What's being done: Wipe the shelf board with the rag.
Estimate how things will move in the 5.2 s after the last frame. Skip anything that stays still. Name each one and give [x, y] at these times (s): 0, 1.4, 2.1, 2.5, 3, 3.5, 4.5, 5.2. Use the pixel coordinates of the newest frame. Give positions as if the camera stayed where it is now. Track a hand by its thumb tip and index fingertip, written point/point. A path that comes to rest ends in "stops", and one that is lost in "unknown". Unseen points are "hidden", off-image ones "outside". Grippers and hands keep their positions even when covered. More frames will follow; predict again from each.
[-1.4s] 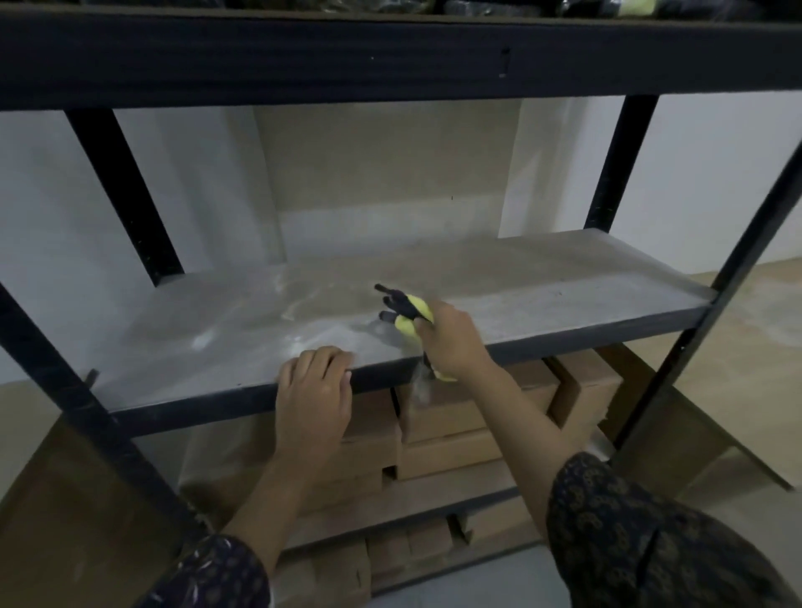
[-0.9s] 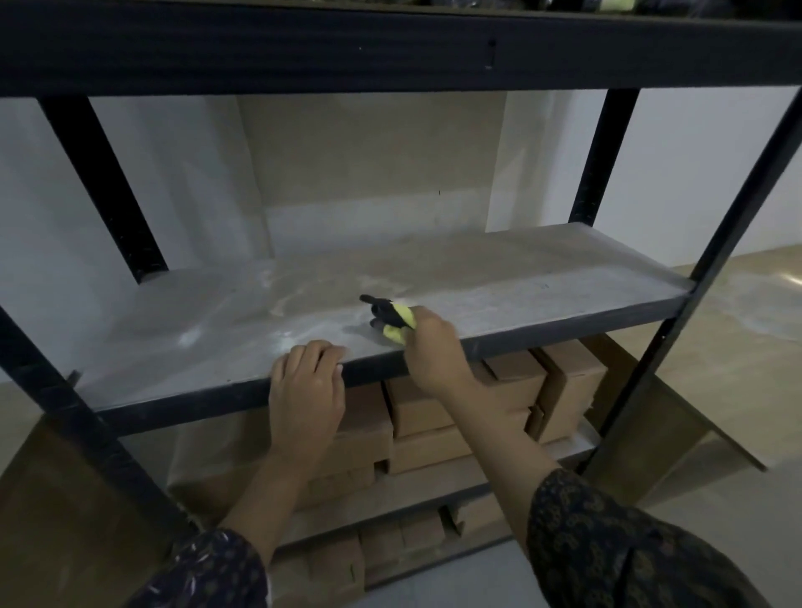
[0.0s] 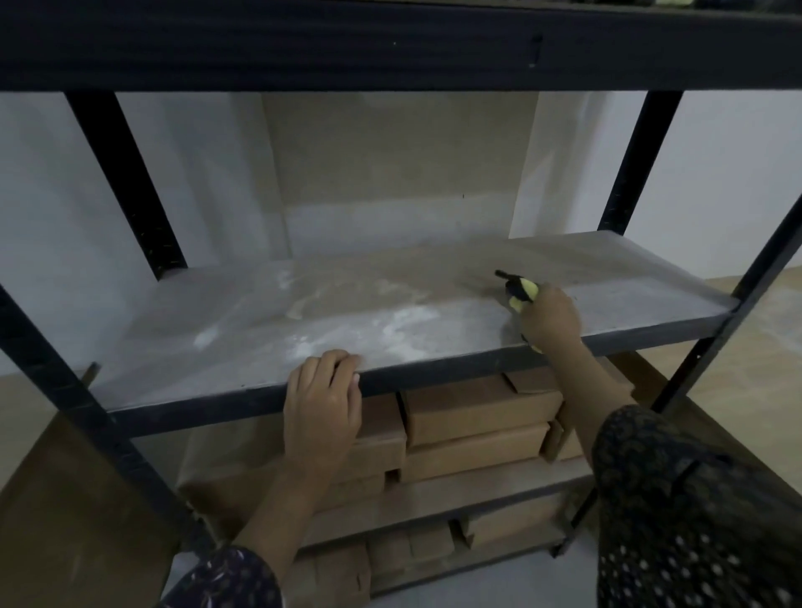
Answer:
yellow and gray rag: [521, 295] [412, 328] [431, 304] [413, 286] [426, 296] [436, 312] [427, 305] [366, 341]
left hand: [351, 375]/[354, 363] [353, 375]/[353, 361] [356, 374]/[356, 361] [355, 373]/[352, 360] [352, 379]/[354, 362] [304, 383]/[301, 375] [292, 388]/[300, 379] [291, 390]/[298, 379]
right hand: [518, 300]/[532, 302] [433, 341]/[414, 312] [441, 302]/[431, 289] [417, 283]/[415, 275] [437, 301]/[423, 289] [452, 320]/[441, 304] [433, 305]/[436, 303] [385, 360]/[371, 325]

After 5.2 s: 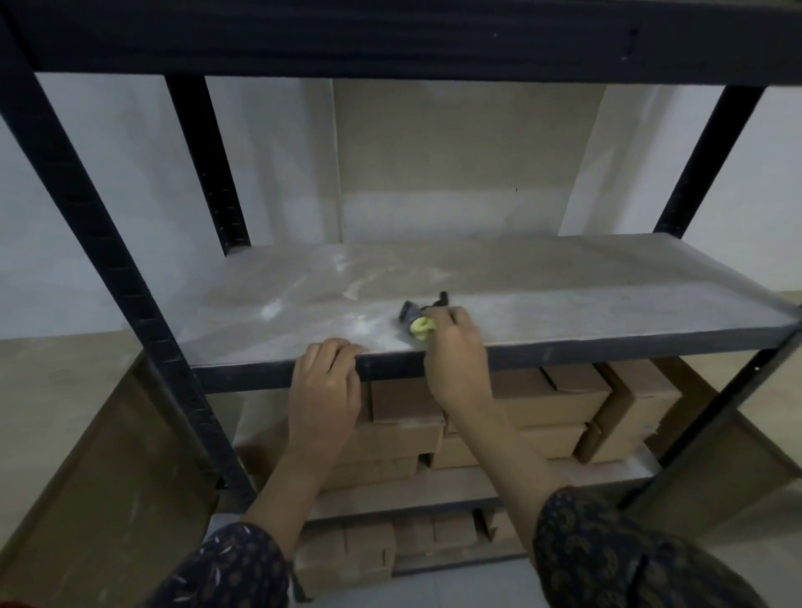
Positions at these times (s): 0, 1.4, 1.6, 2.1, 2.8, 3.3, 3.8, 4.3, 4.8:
yellow and gray rag: [422, 323] [520, 289] [475, 290] [481, 264] [509, 294] [471, 303] [447, 300] [466, 273] [401, 265]
left hand: [353, 362]/[357, 354] [362, 330]/[364, 329] [398, 287]/[399, 300] [426, 227]/[432, 222] [512, 269]/[506, 292] [513, 301]/[487, 278] [453, 289]/[458, 272] [491, 263]/[481, 262] [420, 263]/[420, 260]
right hand: [440, 343]/[428, 309] [528, 284]/[520, 278] [482, 296]/[479, 293] [479, 251]/[477, 253] [533, 267]/[529, 266] [519, 278]/[523, 265] [522, 281]/[532, 260] [524, 278]/[531, 256] [511, 270]/[513, 260]

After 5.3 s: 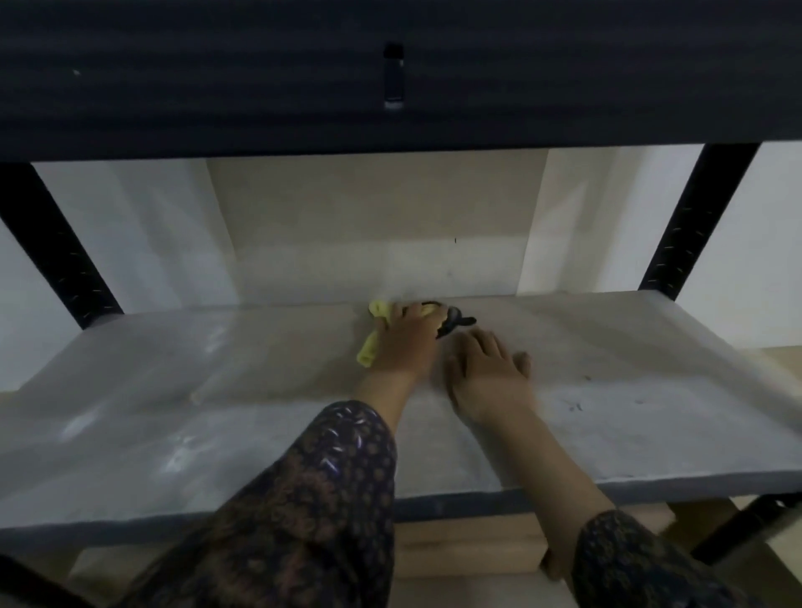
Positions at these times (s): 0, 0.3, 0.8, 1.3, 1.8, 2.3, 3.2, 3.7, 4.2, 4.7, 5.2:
yellow and gray rag: [409, 325] [319, 313] [393, 339] [315, 346] [220, 383] [433, 399] [326, 403] [456, 333] [510, 319] [345, 328] [341, 352]
left hand: [427, 333]/[442, 306] [342, 316]/[346, 298] [414, 347]/[424, 325] [345, 347]/[345, 327] [241, 389]/[248, 355] [468, 402]/[473, 373] [363, 393]/[349, 366] [481, 333]/[477, 318] [533, 319]/[528, 304] [375, 314]/[361, 312] [366, 351]/[359, 334]
right hand: [452, 353]/[458, 341] [452, 353]/[460, 333] [434, 362]/[439, 333] [427, 374]/[443, 335] [478, 381]/[481, 355] [560, 412]/[554, 372] [580, 381]/[566, 355] [567, 363]/[561, 332] [567, 358]/[560, 349] [565, 359]/[560, 341] [565, 358]/[560, 341]

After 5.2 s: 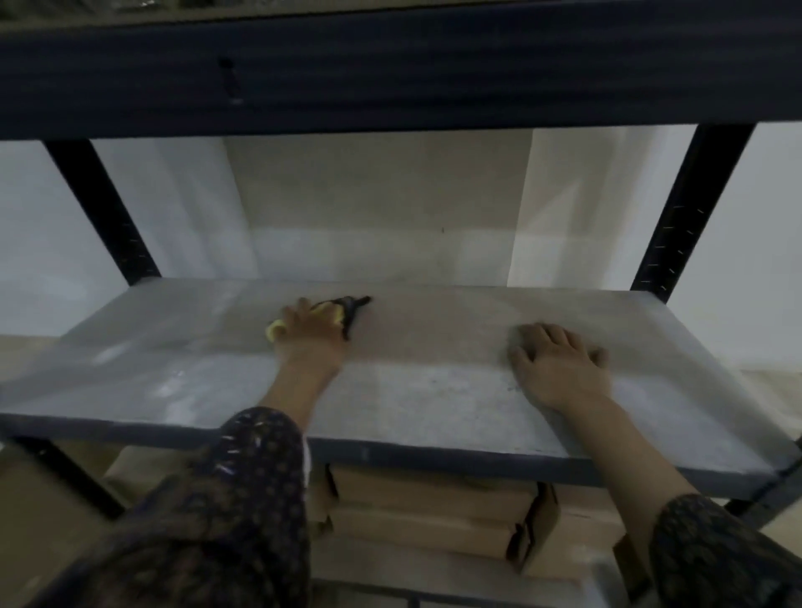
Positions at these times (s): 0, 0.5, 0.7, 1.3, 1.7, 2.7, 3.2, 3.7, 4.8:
yellow and gray rag: [316, 320] [387, 311] [377, 298] [342, 308] [175, 329] [206, 395] [131, 392] [34, 405] [121, 377]
left hand: [336, 321]/[336, 307] [401, 314]/[409, 291] [393, 305]/[399, 288] [356, 315]/[357, 290] [194, 337]/[198, 318] [231, 400]/[239, 362] [161, 397]/[148, 368] [67, 405]/[73, 383] [154, 382]/[153, 352]
right hand: [516, 344]/[522, 329] [404, 350]/[417, 323] [404, 349]/[416, 322] [383, 345]/[399, 313] [363, 353]/[380, 328] [302, 375]/[321, 344] stops

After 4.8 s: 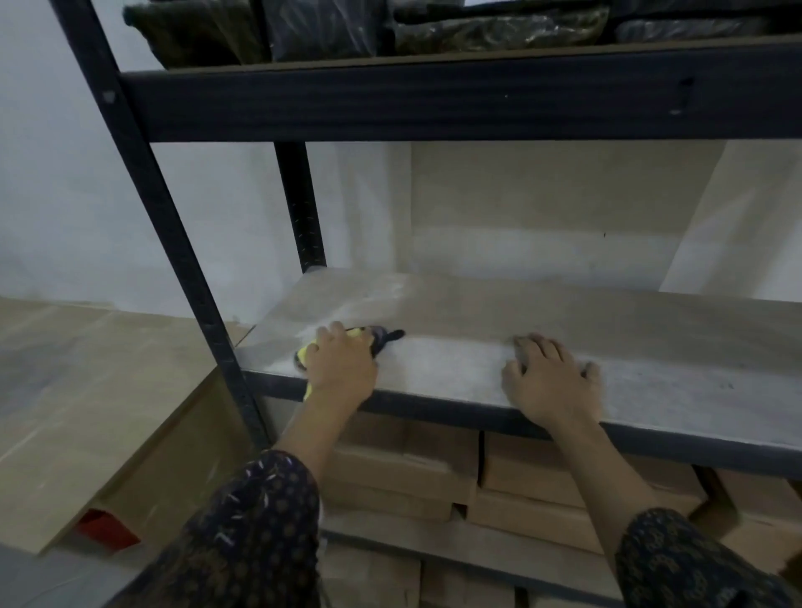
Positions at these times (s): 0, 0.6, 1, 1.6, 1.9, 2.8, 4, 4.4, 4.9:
yellow and gray rag: [342, 349] [405, 329] [460, 345] [461, 340] [469, 327] [419, 268] [320, 334] [294, 339] [323, 333]
left hand: [372, 355]/[364, 330] [380, 299]/[400, 294] [310, 314]/[312, 297] [309, 315]/[299, 310] [310, 318]/[299, 313] [308, 316]/[299, 311] [227, 312]/[190, 288] [224, 313]/[211, 298] [225, 314]/[210, 298]
right hand: [514, 357]/[518, 332] [407, 312]/[414, 299] [421, 318]/[463, 302] [409, 318]/[470, 306] [426, 319]/[470, 302] [422, 280]/[417, 260] [337, 321]/[315, 314] [309, 337]/[284, 331] [328, 340]/[318, 323]

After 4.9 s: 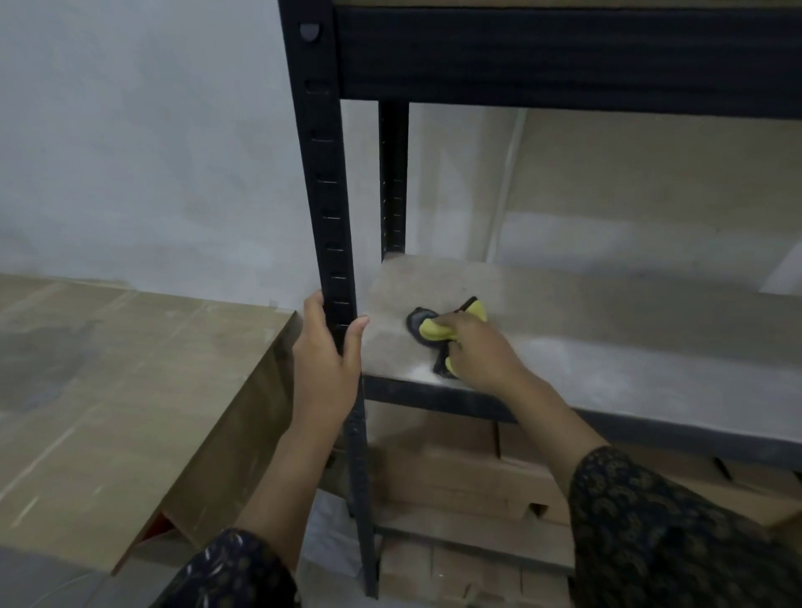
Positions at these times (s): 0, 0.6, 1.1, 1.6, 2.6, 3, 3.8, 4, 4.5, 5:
yellow and gray rag: [444, 333] [450, 375] [439, 382] [417, 376] [388, 357] [421, 346] [520, 361] [591, 361] [515, 351] [459, 352]
right hand: [453, 342]/[434, 321] [453, 397]/[440, 359] [445, 402]/[447, 366] [432, 385]/[422, 363] [385, 343]/[363, 340] [430, 336]/[406, 321] [522, 349]/[506, 329] [584, 367]/[604, 359] [519, 345]/[511, 323] [448, 357]/[453, 335]

